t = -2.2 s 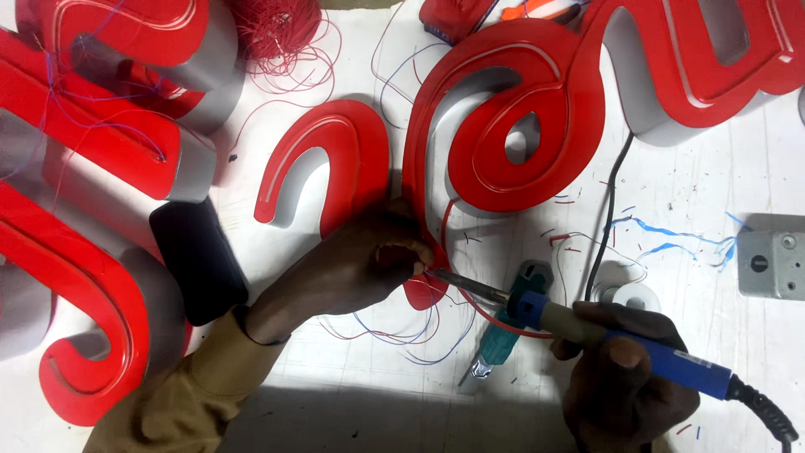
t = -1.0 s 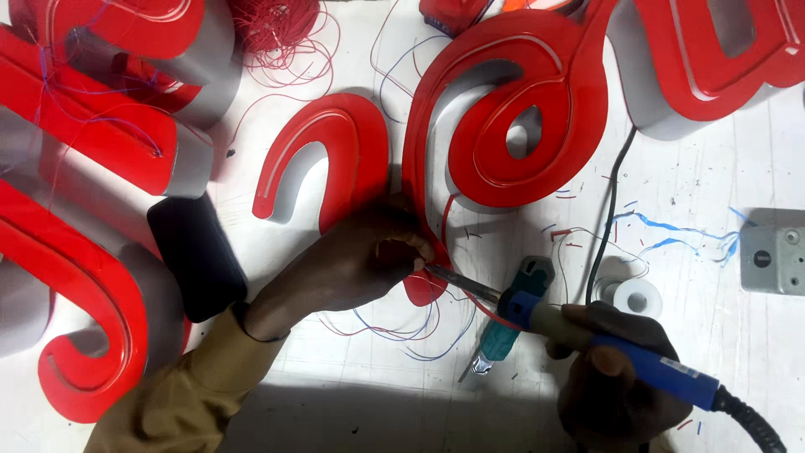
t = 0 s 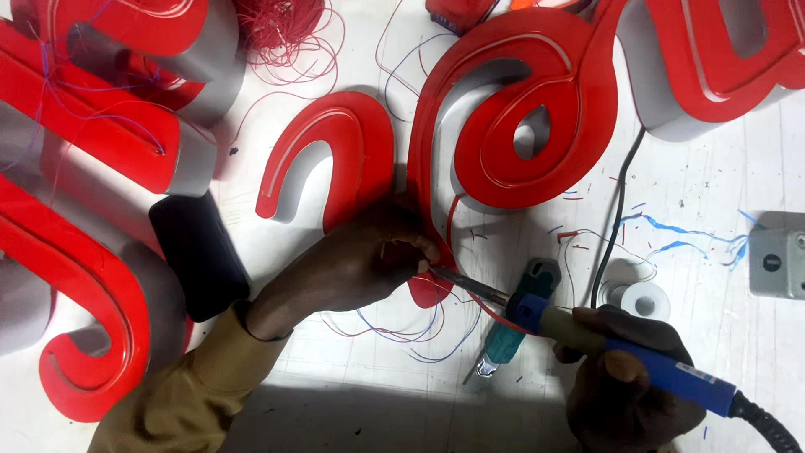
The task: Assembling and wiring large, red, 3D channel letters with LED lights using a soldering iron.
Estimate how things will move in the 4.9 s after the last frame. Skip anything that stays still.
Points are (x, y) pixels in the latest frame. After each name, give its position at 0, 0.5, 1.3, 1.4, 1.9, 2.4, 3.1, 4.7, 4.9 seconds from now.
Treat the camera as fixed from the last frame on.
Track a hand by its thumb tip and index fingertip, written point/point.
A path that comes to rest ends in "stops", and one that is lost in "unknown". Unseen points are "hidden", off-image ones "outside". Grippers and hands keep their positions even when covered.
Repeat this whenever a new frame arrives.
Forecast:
blue soldering iron: (576, 331) (576, 332) (574, 333) (575, 333) (571, 337) (571, 339) (614, 352) (612, 335) (664, 306)
right hand: (628, 353)/(597, 323) (621, 351)/(603, 330) (622, 356)/(607, 329) (619, 357)/(609, 333) (620, 363)/(603, 337) (617, 365)/(603, 338) (661, 393)/(654, 370) (690, 377)/(655, 346) (685, 310)/(588, 325)

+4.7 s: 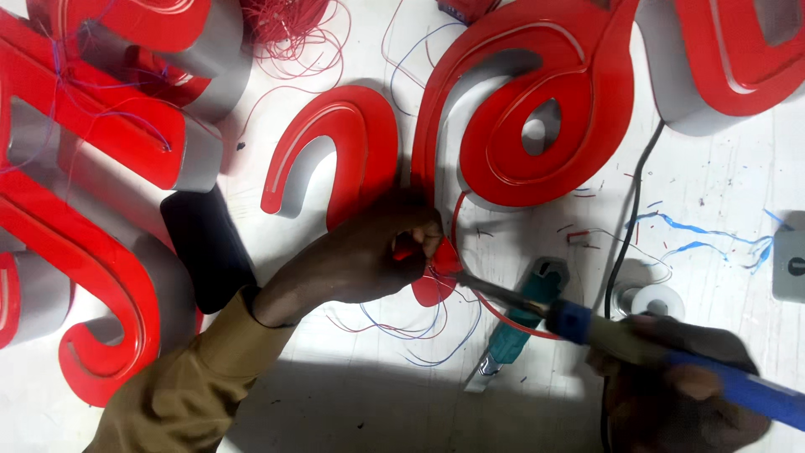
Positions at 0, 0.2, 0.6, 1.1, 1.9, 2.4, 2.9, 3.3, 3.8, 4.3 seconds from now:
blue soldering iron: (619, 342) (676, 313) (530, 288) (515, 274) (516, 270) (530, 261) (524, 262) (513, 263) stops
left hand: (417, 264)/(427, 262) (417, 265)/(428, 264) (419, 267)/(425, 263) (419, 266)/(425, 268) (413, 266)/(417, 275) stops
right hand: (700, 391)/(665, 355) (698, 319)/(594, 331) (502, 318)/(519, 307) (470, 299)/(485, 303) (467, 290)/(480, 295) (474, 287)/(491, 284) (471, 291)/(481, 284) (464, 292)/(476, 283) (475, 287)/(474, 283) (464, 298)/(480, 288)

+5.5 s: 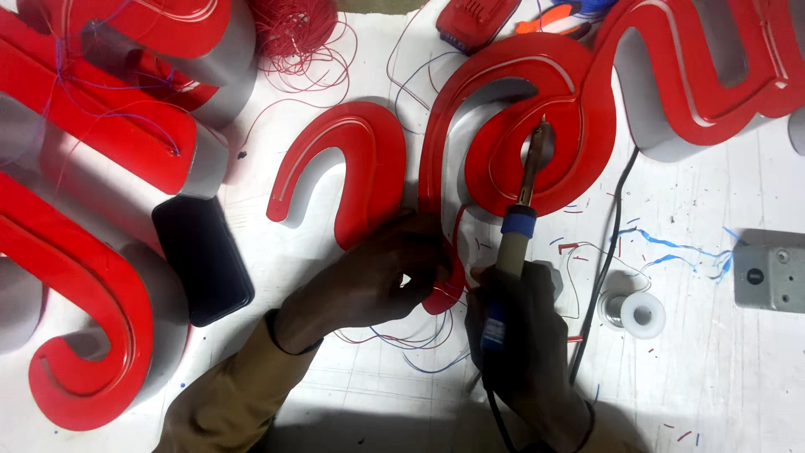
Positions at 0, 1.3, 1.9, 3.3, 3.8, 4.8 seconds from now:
blue soldering iron: (511, 255) (510, 261) (496, 254) (572, 331) (677, 329) (632, 349)
white spool of solder wire: (635, 313) (635, 313) (635, 313) (635, 313) (626, 316) (533, 335)
left hand: (432, 277)/(438, 286) (432, 276)/(427, 281) (433, 272)/(434, 280) (429, 280)/(438, 286) (429, 288)/(443, 289) (461, 319)/(477, 319)
right hand: (473, 300)/(485, 272) (470, 295)/(480, 282) (467, 299)/(474, 275) (526, 349)/(546, 359) (595, 339)/(627, 346) (585, 367)/(574, 365)

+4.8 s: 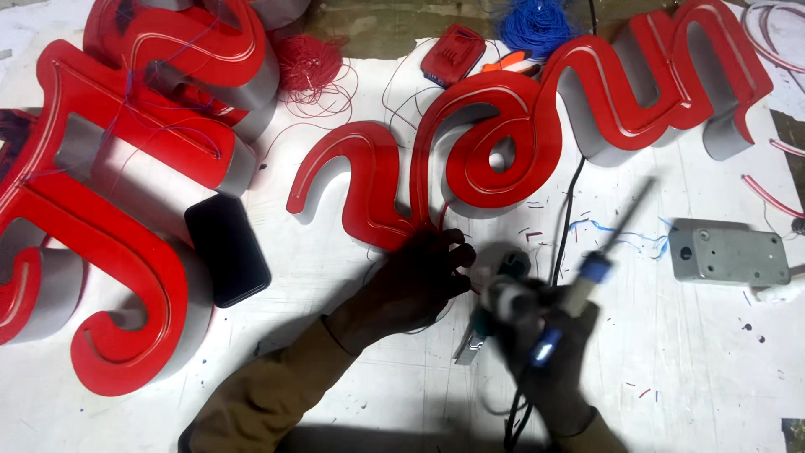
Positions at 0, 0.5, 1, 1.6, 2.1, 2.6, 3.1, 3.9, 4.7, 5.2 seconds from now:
blue soldering iron: (580, 292) (514, 290) (501, 281) (503, 270) (489, 242) (485, 243) (487, 237) (494, 232) stops
white spool of solder wire: (508, 299) (471, 314) (458, 309) (462, 306) hidden hidden hidden hidden hidden hidden
left hand: (449, 287)/(461, 286) (452, 284)/(459, 289) (453, 287)/(457, 291) (443, 283)/(463, 272) (423, 235)/(422, 236) (424, 254)/(426, 251) (429, 245)/(431, 253) (426, 243)/(428, 250) stops
right hand: (546, 310)/(538, 312) (461, 320)/(490, 321) (443, 329)/(476, 292) (461, 315)/(490, 288) (453, 280)/(472, 265) (453, 279)/(461, 265) (453, 268)/(465, 263) (458, 266)/(469, 253) stops

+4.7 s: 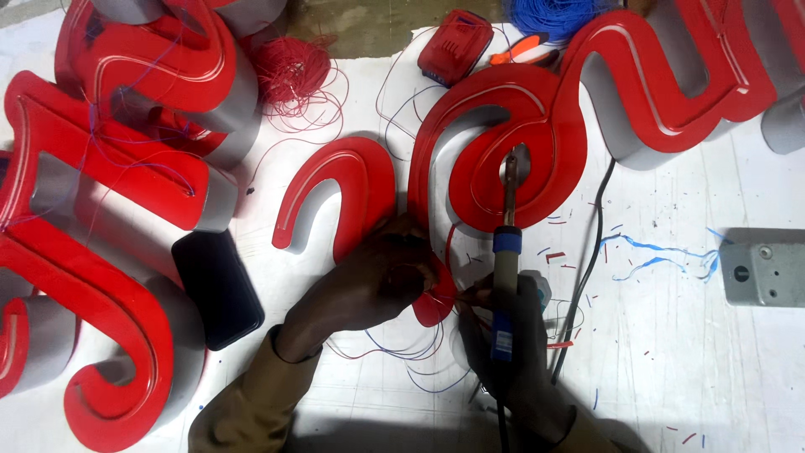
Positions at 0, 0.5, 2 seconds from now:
blue soldering iron: (506, 271) (508, 271) (696, 342)
right hand: (463, 309)/(478, 295) (464, 309)/(484, 296) (797, 392)/(707, 342)

